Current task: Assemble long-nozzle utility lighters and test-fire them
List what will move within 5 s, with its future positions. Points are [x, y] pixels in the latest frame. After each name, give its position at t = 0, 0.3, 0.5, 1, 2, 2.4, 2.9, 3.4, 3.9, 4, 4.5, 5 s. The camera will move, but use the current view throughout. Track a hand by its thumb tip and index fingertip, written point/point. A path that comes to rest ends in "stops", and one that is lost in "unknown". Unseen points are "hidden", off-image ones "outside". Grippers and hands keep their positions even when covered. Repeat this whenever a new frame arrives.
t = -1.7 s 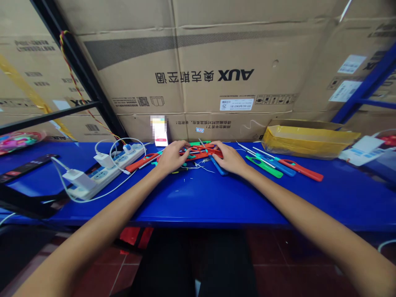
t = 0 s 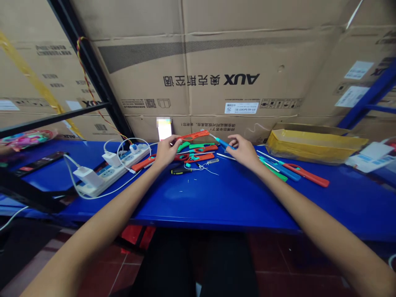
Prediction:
red lighter casing: [194, 135] [196, 146] [198, 150] [186, 130] [184, 130] [185, 130] [185, 129] [185, 130] [193, 138] [194, 139] [201, 144] [202, 145]
blue long-nozzle lighter: [226, 145] [226, 142] [223, 143] [225, 141] [223, 147] [224, 148] [224, 147] [228, 143] [226, 151] [226, 154] hidden hidden
left hand: [181, 140]/[183, 140] [185, 145]/[186, 145] [187, 146]/[187, 151] [174, 136]/[177, 143] [171, 135]/[174, 142] [172, 134]/[174, 143] [172, 134]/[175, 142] [172, 135]/[175, 141] [178, 139]/[180, 145] [179, 139]/[181, 146] [184, 140]/[186, 148] [186, 141]/[186, 150]
right hand: [227, 148]/[227, 140] [225, 145]/[227, 138] [222, 148]/[221, 144] [220, 146]/[220, 145] [222, 155]/[227, 155] [222, 155]/[226, 155] [223, 154]/[227, 155] [226, 152]/[228, 148] [227, 157]/[227, 150] [227, 158]/[226, 150] [215, 153]/[215, 148] [217, 150]/[218, 150]

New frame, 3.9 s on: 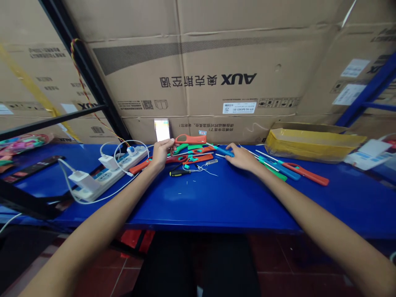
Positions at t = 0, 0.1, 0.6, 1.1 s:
red lighter casing: [191, 139] [192, 140] [199, 145] [200, 146]
left hand: [176, 141]/[178, 146] [177, 141]/[179, 147] [182, 142]/[184, 149] [184, 143]/[184, 151]
right hand: [226, 157]/[226, 150] [226, 159]/[225, 151] [214, 154]/[214, 149] [215, 151]/[217, 151]

